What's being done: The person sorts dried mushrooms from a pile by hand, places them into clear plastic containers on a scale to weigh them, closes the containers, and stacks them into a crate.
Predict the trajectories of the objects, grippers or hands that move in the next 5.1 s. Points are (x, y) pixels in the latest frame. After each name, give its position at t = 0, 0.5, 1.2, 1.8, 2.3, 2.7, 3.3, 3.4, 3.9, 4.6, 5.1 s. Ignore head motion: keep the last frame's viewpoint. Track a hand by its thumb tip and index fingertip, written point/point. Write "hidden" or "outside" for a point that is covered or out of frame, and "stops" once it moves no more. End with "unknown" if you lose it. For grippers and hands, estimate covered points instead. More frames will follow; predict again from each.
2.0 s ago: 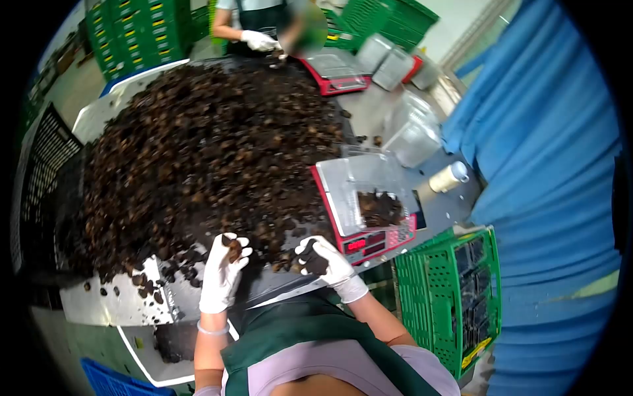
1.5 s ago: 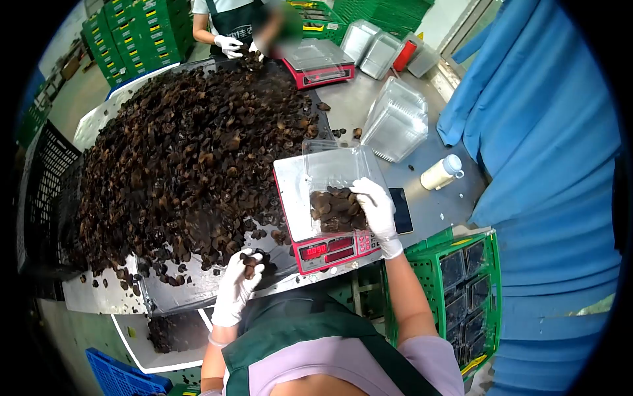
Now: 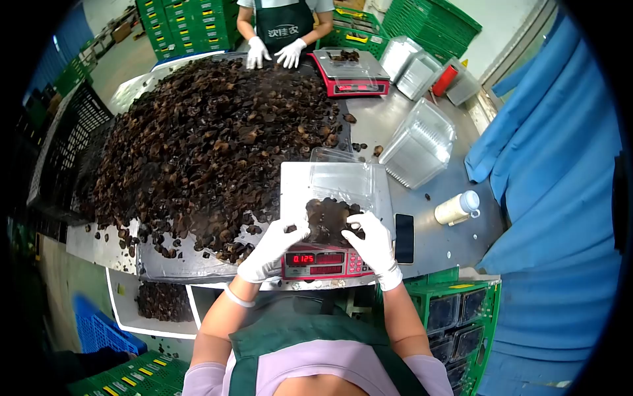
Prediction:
handful of dark mushrooms: hidden hidden hidden hidden hidden hidden hidden hidden (151, 247) (165, 250) (141, 232)
left hand: (308, 232)/(308, 231) (211, 269)/(218, 264) (136, 279)/(133, 277) (133, 277)/(132, 276) (143, 263)/(139, 254) (125, 294)/(115, 287) (120, 255)/(120, 252) (123, 245)/(121, 242) (118, 222)/(115, 216) (114, 221)/(123, 209) (126, 223)/(138, 214)
right hand: (344, 233)/(350, 220) (324, 218)/(324, 205) (170, 249)/(169, 244) (154, 231)/(155, 231) (154, 249)/(154, 245) (145, 237)/(140, 233) (129, 277)/(127, 274) (133, 277)/(132, 274) (144, 242)/(146, 234) (162, 235)/(159, 241) (141, 229)/(144, 216)

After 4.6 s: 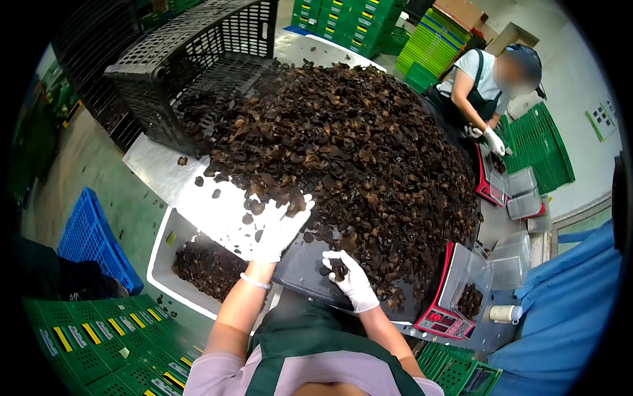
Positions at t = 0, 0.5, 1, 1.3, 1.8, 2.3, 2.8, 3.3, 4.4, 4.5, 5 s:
handful of dark mushrooms: (337, 268) (338, 246) (348, 254) (351, 261) (344, 275) (394, 298) (482, 303) hidden hidden hidden hidden
small bunch of brown mushrooms: hidden hidden hidden hidden hidden hidden hidden hidden (394, 295) (393, 295) (404, 286)
left hand: (286, 204)/(296, 193) (328, 229)/(342, 223) (296, 238)/(315, 242) (225, 258)/(228, 252) (334, 283)/(338, 272) (358, 280)/(356, 279) (395, 301)/(397, 298) (395, 314)/(398, 305) (396, 283)/(395, 279) (388, 277)/(390, 275) (399, 283)/(402, 277)
right hand: (343, 253)/(328, 254) (337, 241)/(341, 226) (350, 254)/(343, 233) (362, 256)/(348, 236) (334, 280)/(330, 259) (392, 301)/(392, 289) (489, 300)/(491, 294) (507, 311)/(503, 305) (394, 297)/(401, 292) (394, 296)/(400, 290) (412, 291)/(405, 285)

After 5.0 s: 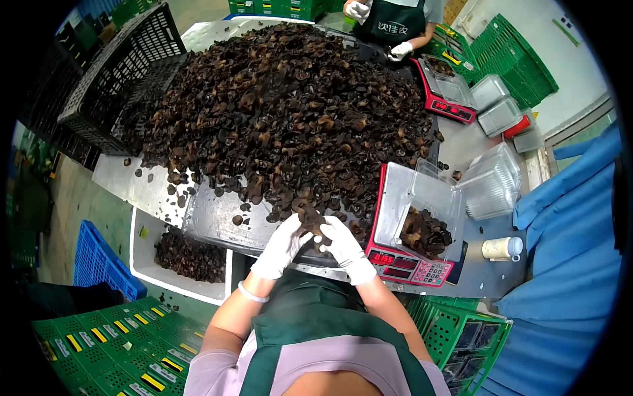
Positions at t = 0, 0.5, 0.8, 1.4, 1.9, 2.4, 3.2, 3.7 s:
clear plastic clamshell container: (431, 219) (431, 219) (431, 219) (431, 219) (431, 219) (431, 219) (430, 219) (424, 239)
small bunch of brown mushrooms: (312, 222) (307, 230) (309, 229) (295, 244) (406, 226) hidden hidden hidden
left hand: (299, 217)/(307, 211) (295, 216)/(310, 212) (298, 224)/(305, 207) (296, 229)/(297, 221) (311, 231)/(317, 222) (313, 232)/(315, 218) (385, 231)/(387, 215) (394, 232)/(395, 232)
right hand: (322, 226)/(317, 221) (321, 233)/(315, 219) (322, 232)/(320, 218) (288, 247)/(287, 225) (400, 228)/(406, 217) (465, 260)/(475, 251) (462, 230)/(466, 221) (444, 264)/(454, 255)

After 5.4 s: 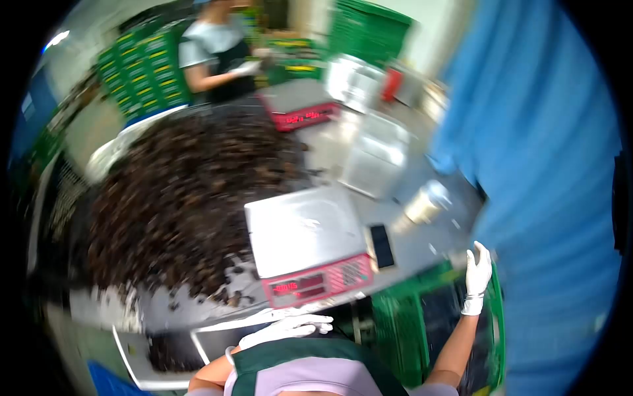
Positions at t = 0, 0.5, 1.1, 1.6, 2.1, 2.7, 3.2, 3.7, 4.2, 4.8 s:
clear plastic clamshell container: hidden hidden (374, 194) (303, 227) (297, 222) stops
handful of black mushrooms: hidden hidden hidden hidden hidden (213, 302) (221, 282) (220, 294) hidden hidden

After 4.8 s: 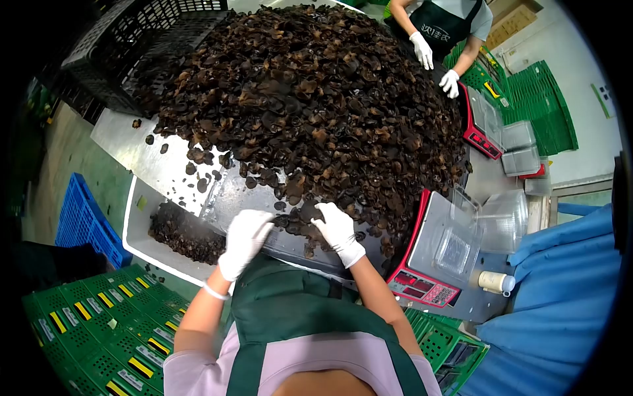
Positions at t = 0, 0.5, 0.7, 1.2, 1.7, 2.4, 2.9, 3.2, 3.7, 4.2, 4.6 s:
handful of black mushrooms: hidden (346, 231) (343, 233) (333, 223) (327, 226) (322, 229) (333, 224) (333, 227) (328, 223) (333, 227) (386, 232)
left hand: (271, 226)/(270, 217) (291, 212)/(292, 208) (291, 206)/(301, 202) (286, 205)/(298, 199) (285, 201)/(298, 201) (294, 205)/(302, 203) (293, 191)/(306, 189) (335, 224)/(341, 218) (325, 207)/(336, 199) (339, 235)/(353, 212) (337, 238)/(355, 221)
right hand: (313, 220)/(317, 206) (352, 216)/(348, 211) (350, 223)/(345, 210) (339, 219)/(333, 211) (338, 218)/(331, 211) (337, 225)/(325, 215) (347, 219)/(336, 211) (339, 213)/(331, 206) (338, 214)/(332, 205) (338, 214)/(323, 212) (342, 218)/(329, 206)

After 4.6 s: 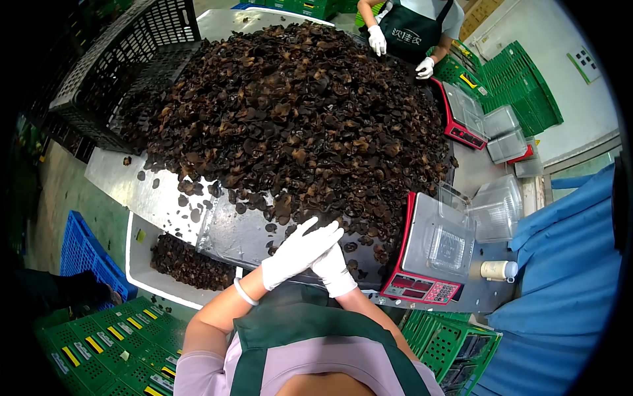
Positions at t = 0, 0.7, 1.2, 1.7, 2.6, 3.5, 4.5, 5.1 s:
handful of black mushrooms: (375, 240) (455, 233) (442, 248) (447, 250) stops
handful of dark brown mushrooms: hidden hidden hidden hidden (326, 231) (324, 247) (280, 249) (281, 243)
left hand: (325, 251)/(341, 234) (237, 225)/(232, 206) (278, 236)/(280, 226) (282, 234)/(282, 222) (251, 236)/(255, 227) (287, 235)/(290, 221) (264, 244)/(270, 236) (256, 239)/(257, 224)
right hand: (330, 231)/(316, 222) (465, 236)/(459, 228) (445, 239)/(447, 237) (318, 230)/(315, 221) (330, 238)/(321, 227) (330, 238)/(319, 229) (293, 238)/(283, 228) (301, 229)/(284, 219)

